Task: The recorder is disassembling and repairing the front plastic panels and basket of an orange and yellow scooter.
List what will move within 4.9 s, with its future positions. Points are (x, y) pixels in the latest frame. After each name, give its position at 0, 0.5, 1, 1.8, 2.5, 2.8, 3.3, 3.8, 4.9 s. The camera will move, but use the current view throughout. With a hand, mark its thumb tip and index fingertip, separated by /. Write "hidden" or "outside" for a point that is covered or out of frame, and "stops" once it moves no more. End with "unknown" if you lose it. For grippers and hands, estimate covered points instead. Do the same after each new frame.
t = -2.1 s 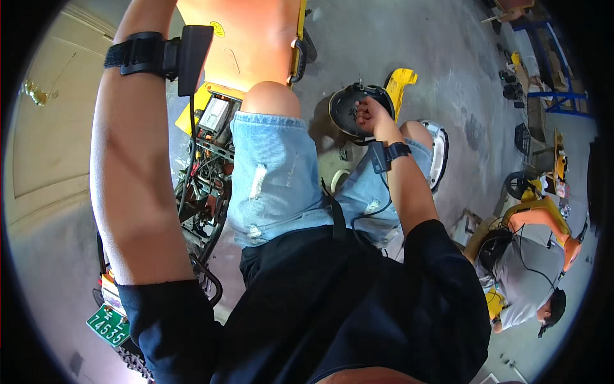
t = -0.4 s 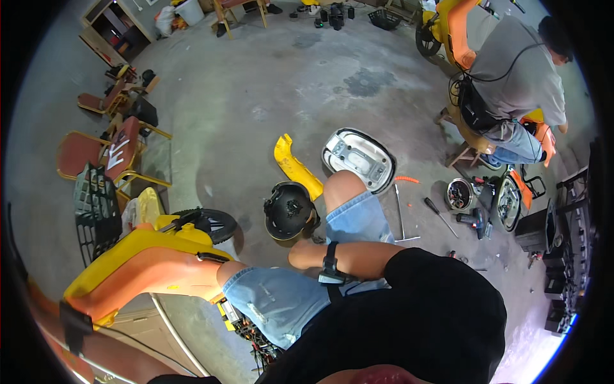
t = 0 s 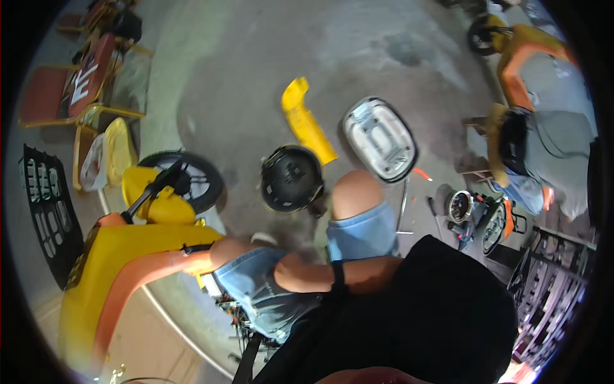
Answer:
orange and yellow scooter: (158, 257) (159, 258) (115, 291) (95, 334) (120, 299) (91, 302) hidden hidden hidden
left hand: (114, 373)/(111, 363) outside/(100, 376) unknown
right hand: (284, 275)/(283, 274) (308, 296)/(311, 294) (422, 197)/(425, 203) (453, 231)/(448, 230) (468, 215)/(466, 216) (472, 210)/(470, 213) (431, 67)/(426, 69) (100, 31)/(108, 30) (73, 119)/(76, 114)

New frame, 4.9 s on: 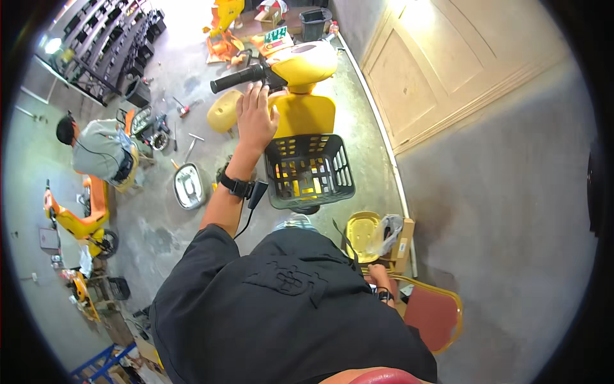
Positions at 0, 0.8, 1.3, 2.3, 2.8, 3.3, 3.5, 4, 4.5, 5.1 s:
orange and yellow scooter: (300, 110) (308, 104) (295, 111) (312, 101) (316, 69) (311, 72) (308, 75) (316, 77) (303, 69) (301, 80)
left hand: (272, 109)/(266, 87) (258, 109)/(257, 94) (261, 101)/(243, 83) (363, 146)/(358, 147) (381, 89)/(375, 83) (380, 89)/(375, 87) (380, 90)/(376, 85) (374, 90)/(368, 80) (363, 94)/(354, 95) (361, 98)/(352, 115)
right hand: (369, 265)/(369, 270) (340, 44)/(337, 40) (340, 53)/(350, 62) (354, 84)/(364, 87) (348, 80)/(353, 83) (344, 86)/(345, 87) (341, 84)/(343, 85) (326, 87)/(321, 95) (321, 84)/(318, 92) (316, 78)/(317, 85)

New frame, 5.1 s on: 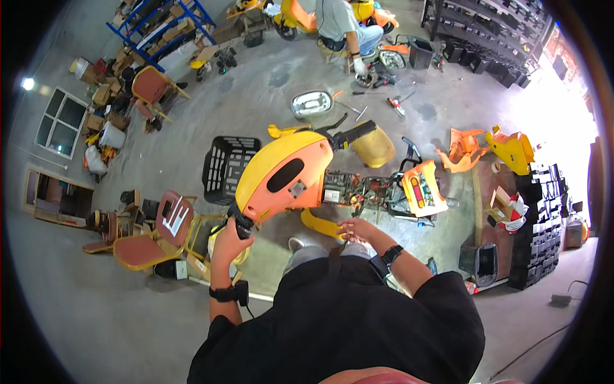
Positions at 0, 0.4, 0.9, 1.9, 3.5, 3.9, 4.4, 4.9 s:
orange and yellow scooter: (302, 187) (302, 188) (305, 188) (305, 185) (305, 186) (313, 196) (293, 206) (288, 231)
left hand: (253, 239)/(236, 219) (253, 237)/(235, 218) (250, 235)/(232, 220) (238, 246)/(216, 221) (227, 234)/(213, 241) (196, 231)/(193, 236) (206, 229)/(207, 228) unknown
right hand: (342, 225)/(337, 225) (321, 218)/(316, 217) (294, 225)/(289, 225) (392, 226)/(393, 224) (400, 200)/(401, 206) (397, 198)/(398, 204) (397, 194)/(401, 198) (323, 206)/(323, 205)

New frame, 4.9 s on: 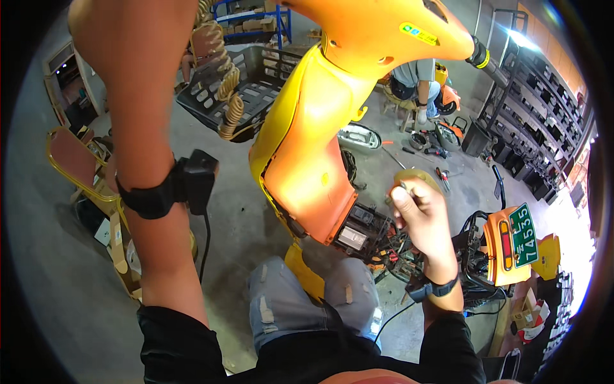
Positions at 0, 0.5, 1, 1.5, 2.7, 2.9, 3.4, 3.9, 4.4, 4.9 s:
orange and yellow scooter: (306, 182) (235, 236) (285, 238) (337, 182) (302, 191) (296, 197) (290, 201) (296, 199) stops
small metal tool bit: (402, 185) (363, 82) (301, 59) (296, 38) (286, 26) (294, 24) (295, 15) (289, 12) (289, 12) (291, 6)
right hand: (399, 188)/(390, 196) (339, 90)/(337, 91) (293, 65)/(292, 54) outside outside outside outside stops

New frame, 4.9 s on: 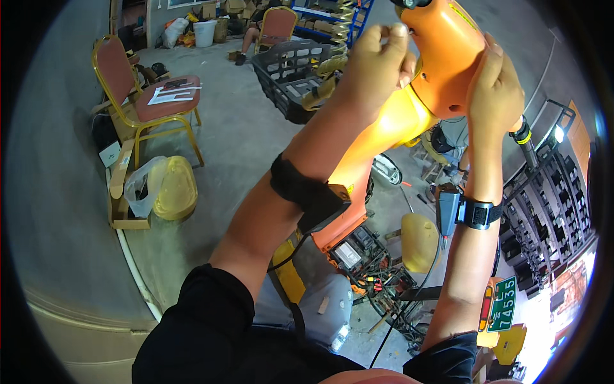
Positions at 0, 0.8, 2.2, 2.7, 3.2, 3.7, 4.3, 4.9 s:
orange and yellow scooter: (355, 187) (362, 176) (371, 189) (368, 191) (380, 193) (398, 193) (393, 194) (398, 196)
small metal tool bit: (408, 32) hidden (402, 30) (378, 43) (381, 53) (384, 63) (396, 31) (394, 31)
left hand: (399, 27)/(409, 45) (400, 21)/(410, 44) (394, 25)/(406, 43) (398, 38)/(401, 53) (383, 56)/(378, 78) (374, 46)/(384, 51) (396, 39)/(398, 45) (386, 35)/(388, 37)

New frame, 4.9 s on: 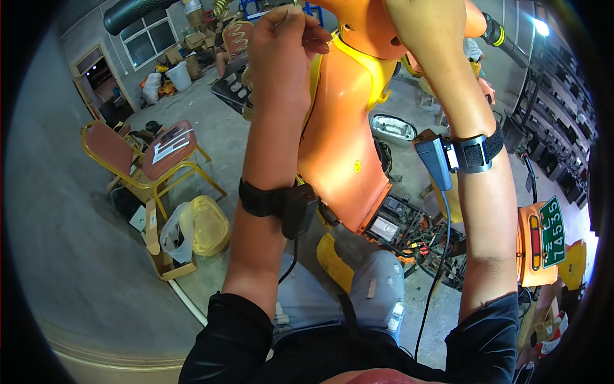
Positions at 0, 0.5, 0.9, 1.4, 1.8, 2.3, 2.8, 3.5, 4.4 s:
small metal tool bit: (296, 4) (298, 1) hidden hidden hidden hidden (288, 15) hidden hidden
left hand: (290, 13)/(294, 13) (292, 11)/(294, 11) (288, 9)/(290, 9) (280, 10)/(285, 9) (283, 11)/(286, 11) (279, 7)/(293, 12) (280, 13)/(287, 12) (296, 3)/(291, 14) (297, 0)/(292, 7)

